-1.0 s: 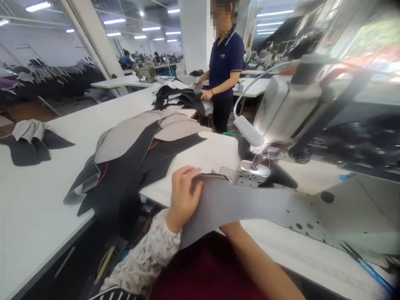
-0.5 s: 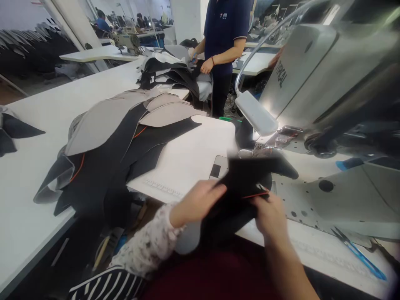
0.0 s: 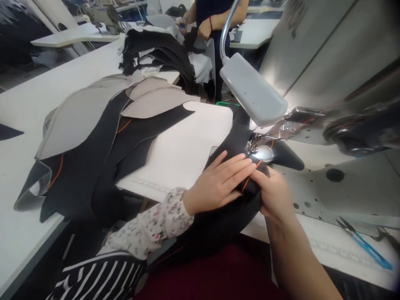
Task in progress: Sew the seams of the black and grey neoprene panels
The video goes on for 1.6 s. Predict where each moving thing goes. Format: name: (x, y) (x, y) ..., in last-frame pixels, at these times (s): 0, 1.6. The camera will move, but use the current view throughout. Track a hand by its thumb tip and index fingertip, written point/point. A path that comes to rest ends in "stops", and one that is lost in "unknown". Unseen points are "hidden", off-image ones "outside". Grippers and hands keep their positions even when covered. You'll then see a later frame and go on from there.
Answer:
left hand: (242, 189)/(254, 167) (238, 175)/(229, 152)
right hand: (247, 168)/(246, 168) (277, 182)/(279, 172)

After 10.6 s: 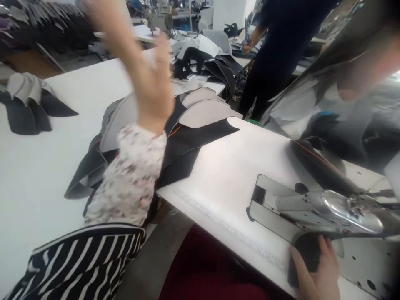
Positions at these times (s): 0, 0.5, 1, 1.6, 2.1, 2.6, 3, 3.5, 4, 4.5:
black and grey neoprene panel with orange piping: (311, 253) (336, 254) (367, 257) (367, 257) (367, 257) (367, 257) (367, 257) (367, 257) hidden hidden
black and grey neoprene panel with orange piping: (197, 132) (199, 158) (202, 189) (228, 202) (272, 256) (293, 265) (302, 249) (301, 239) (307, 246) (305, 245)

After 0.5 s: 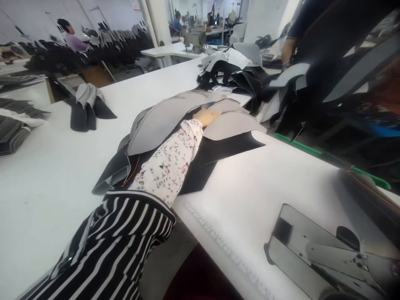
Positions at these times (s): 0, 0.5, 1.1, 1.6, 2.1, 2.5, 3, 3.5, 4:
black and grey neoprene panel with orange piping: (215, 173) (214, 208) (242, 231) outside outside outside outside outside outside

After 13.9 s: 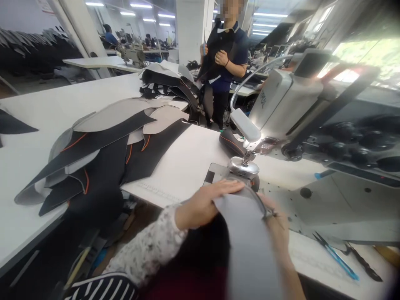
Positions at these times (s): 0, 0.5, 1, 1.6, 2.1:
black and grey neoprene panel with orange piping: (234, 233) (217, 198) (230, 196) (235, 197) (235, 199)
left hand: (229, 204)/(239, 191) (213, 167)/(213, 172) (239, 181)/(247, 172) (241, 179)/(250, 173) (242, 177)/(247, 173)

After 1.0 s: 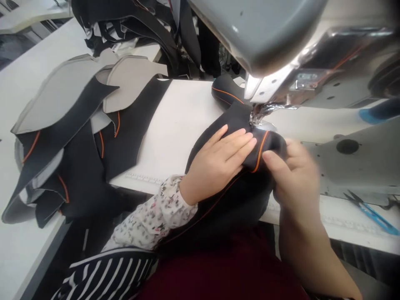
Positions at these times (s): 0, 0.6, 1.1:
black and grey neoprene panel with orange piping: (231, 183) (239, 184) (240, 186)
left hand: (243, 160)/(256, 143) (248, 158)/(262, 144) (248, 153)/(256, 144)
right hand: (264, 151)/(267, 138) (276, 145)/(273, 131) (276, 139)/(272, 127)

